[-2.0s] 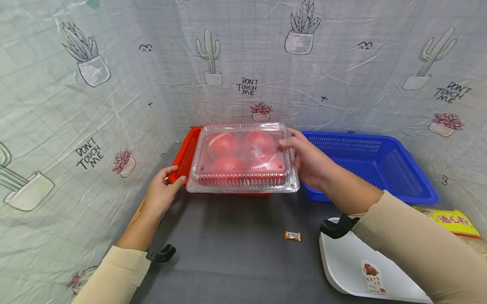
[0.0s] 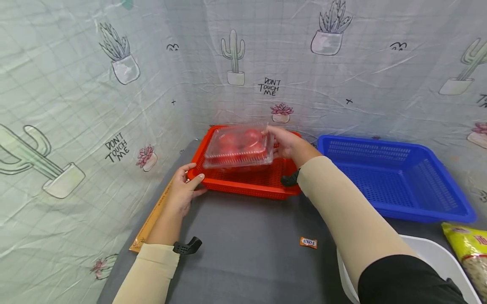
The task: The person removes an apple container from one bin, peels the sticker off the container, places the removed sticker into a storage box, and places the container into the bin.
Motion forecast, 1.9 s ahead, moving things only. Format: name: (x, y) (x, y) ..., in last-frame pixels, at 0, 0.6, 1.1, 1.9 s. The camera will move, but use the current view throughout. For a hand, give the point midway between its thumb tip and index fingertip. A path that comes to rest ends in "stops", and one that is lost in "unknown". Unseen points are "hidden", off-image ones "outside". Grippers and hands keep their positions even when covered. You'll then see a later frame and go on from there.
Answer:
right hand: (261, 133) (264, 137) (265, 141) (267, 144)

